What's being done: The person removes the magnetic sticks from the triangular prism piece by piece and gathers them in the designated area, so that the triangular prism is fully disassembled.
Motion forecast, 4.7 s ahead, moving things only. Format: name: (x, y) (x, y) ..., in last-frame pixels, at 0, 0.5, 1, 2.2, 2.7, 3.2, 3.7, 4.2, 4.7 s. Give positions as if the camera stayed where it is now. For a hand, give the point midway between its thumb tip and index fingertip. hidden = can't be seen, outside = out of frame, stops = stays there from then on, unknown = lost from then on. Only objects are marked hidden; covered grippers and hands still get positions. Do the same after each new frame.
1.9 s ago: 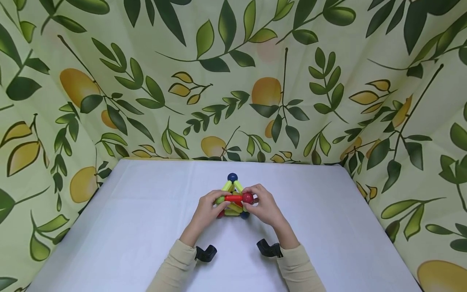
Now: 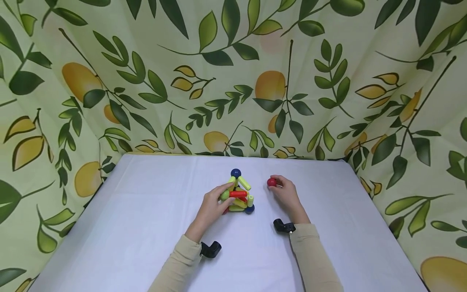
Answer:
short red magnetic stick: (238, 194) (238, 194) (238, 194) (238, 194) (238, 195) (238, 194) (241, 193) (276, 181) (284, 187)
right hand: (273, 183) (270, 181) (273, 180) (247, 194) (244, 195) (243, 194) (249, 193) (282, 180) (291, 186)

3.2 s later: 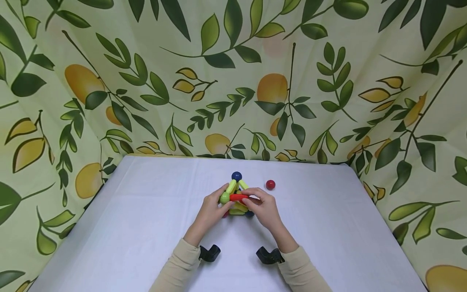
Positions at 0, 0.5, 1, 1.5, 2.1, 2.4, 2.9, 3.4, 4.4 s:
short red magnetic stick: (239, 197) (242, 197) (278, 185) (286, 190) stops
right hand: (244, 198) (250, 196) (283, 184) (293, 190) (292, 192) (292, 193) (293, 191) (279, 188) (248, 191)

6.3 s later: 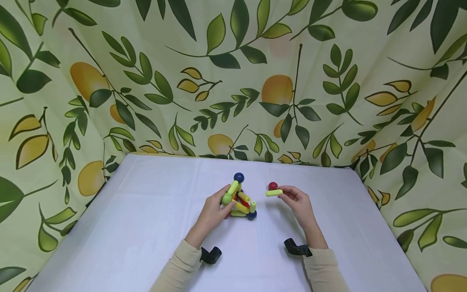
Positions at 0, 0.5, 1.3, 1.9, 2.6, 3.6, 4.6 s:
short lime-green magnetic stick: (274, 192) (286, 197) stops
short lime-green magnetic stick: (252, 207) (252, 207) (252, 207) (252, 207) (252, 207) (255, 207) (288, 204)
right hand: (282, 192) (295, 198) (296, 202) (300, 199) (270, 199) (256, 207) (295, 204)

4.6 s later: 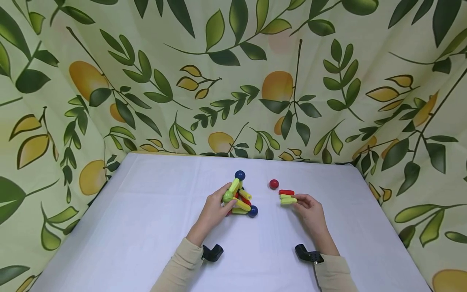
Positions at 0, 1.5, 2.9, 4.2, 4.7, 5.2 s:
long yellow magnetic stick: (245, 194) (245, 194) (245, 194) (251, 192) (253, 192) (263, 188)
right hand: (296, 201) (300, 200) (250, 197) (258, 195) (261, 194) (273, 188)

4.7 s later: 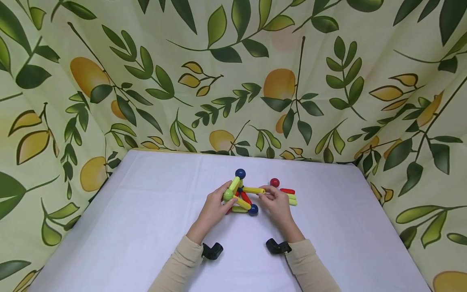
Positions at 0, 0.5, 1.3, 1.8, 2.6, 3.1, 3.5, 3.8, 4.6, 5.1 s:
magnetic stick-and-ball prism: (239, 197) (239, 197) (239, 198) (239, 197) (239, 197) (237, 199) (239, 206) stops
long yellow magnetic stick: (253, 191) (264, 186) (320, 194) stops
dark blue magnetic ball: (240, 174) (240, 174) (240, 174) (240, 174) (240, 174) (244, 176) (253, 190) (256, 195) stops
short lime-green magnetic stick: hidden (241, 183) (241, 183) (241, 183) (241, 183) (245, 185) (254, 199) stops
right hand: (261, 193) (274, 187) (333, 195) (331, 196) (335, 195) (337, 192) (285, 190) (256, 196) stops

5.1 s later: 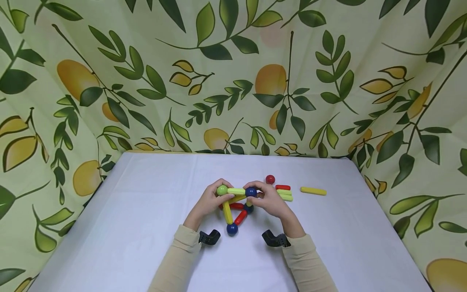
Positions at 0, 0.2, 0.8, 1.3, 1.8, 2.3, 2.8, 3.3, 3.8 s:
dark blue magnetic ball: (251, 192) (251, 192) (262, 188) (265, 184) (258, 184) stops
right hand: (248, 195) (248, 196) (258, 190) (263, 183) (257, 183) (256, 183) (259, 184) (253, 190) (249, 194)

